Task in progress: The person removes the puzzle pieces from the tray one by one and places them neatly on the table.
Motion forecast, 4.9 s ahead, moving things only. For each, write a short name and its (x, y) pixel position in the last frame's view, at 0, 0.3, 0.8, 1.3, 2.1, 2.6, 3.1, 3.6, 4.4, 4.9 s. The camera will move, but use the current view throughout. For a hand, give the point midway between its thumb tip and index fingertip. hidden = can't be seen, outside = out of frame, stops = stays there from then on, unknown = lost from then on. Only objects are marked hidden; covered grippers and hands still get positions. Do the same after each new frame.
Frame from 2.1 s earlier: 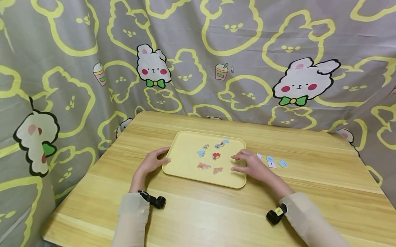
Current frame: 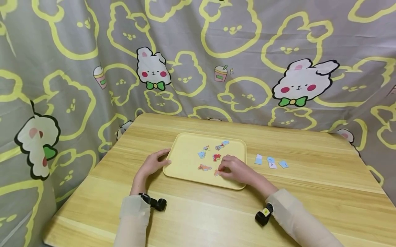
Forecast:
orange puzzle piece: (218, 172) (217, 172) (217, 170) (219, 165) (228, 163) (240, 162) (251, 163) (260, 163) (276, 162) (287, 163)
right hand: (219, 174) (219, 174) (219, 172) (221, 168) (230, 165) (242, 166) (253, 166) (264, 166) (279, 166) (289, 167)

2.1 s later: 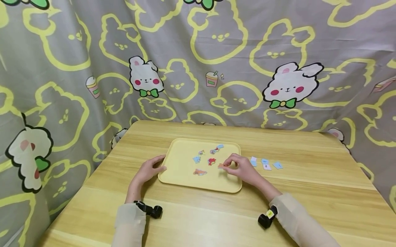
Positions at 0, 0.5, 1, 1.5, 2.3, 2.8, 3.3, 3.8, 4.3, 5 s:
orange puzzle piece: (222, 166) (233, 165) (244, 165) (253, 164) (269, 163) (280, 163) (286, 164) stops
right hand: (224, 168) (235, 168) (247, 168) (257, 168) (272, 167) (282, 168) (290, 168) stops

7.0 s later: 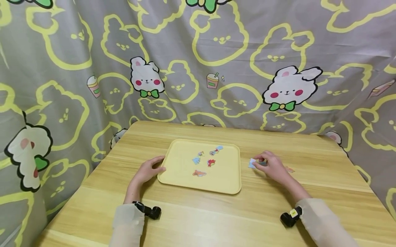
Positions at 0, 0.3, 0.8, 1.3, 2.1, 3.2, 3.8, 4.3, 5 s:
right hand: (255, 163) (247, 162) (231, 163) (218, 164) (210, 165) (210, 166) (209, 165) (210, 165) (217, 167)

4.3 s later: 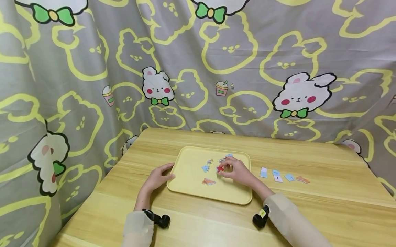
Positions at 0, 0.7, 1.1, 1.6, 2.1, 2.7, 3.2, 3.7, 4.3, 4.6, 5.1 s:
red puzzle piece: (220, 169) (227, 171) (232, 173) (239, 175) (248, 176) (256, 180) (263, 181) (265, 183) stops
right hand: (219, 172) (226, 175) (231, 176) (238, 178) (246, 180) (255, 183) (262, 184) (264, 186) stops

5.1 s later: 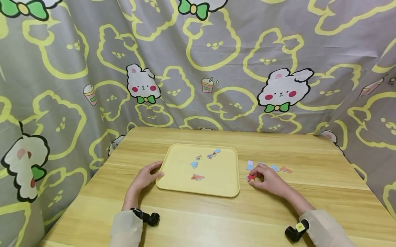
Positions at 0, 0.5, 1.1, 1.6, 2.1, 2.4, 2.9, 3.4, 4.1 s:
right hand: (251, 181) (250, 180) (240, 172) (231, 168) (225, 164) (221, 162) (217, 159) (214, 158) (213, 157)

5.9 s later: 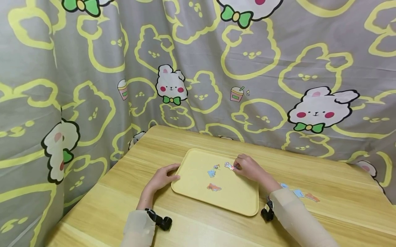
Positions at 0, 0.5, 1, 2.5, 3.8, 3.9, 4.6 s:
long blue multicolored puzzle piece: (232, 167) (231, 168) (229, 168) (237, 170) (258, 180) (262, 181) (277, 189)
right hand: (235, 170) (233, 171) (232, 170) (240, 174) (262, 185) (265, 186) (281, 196)

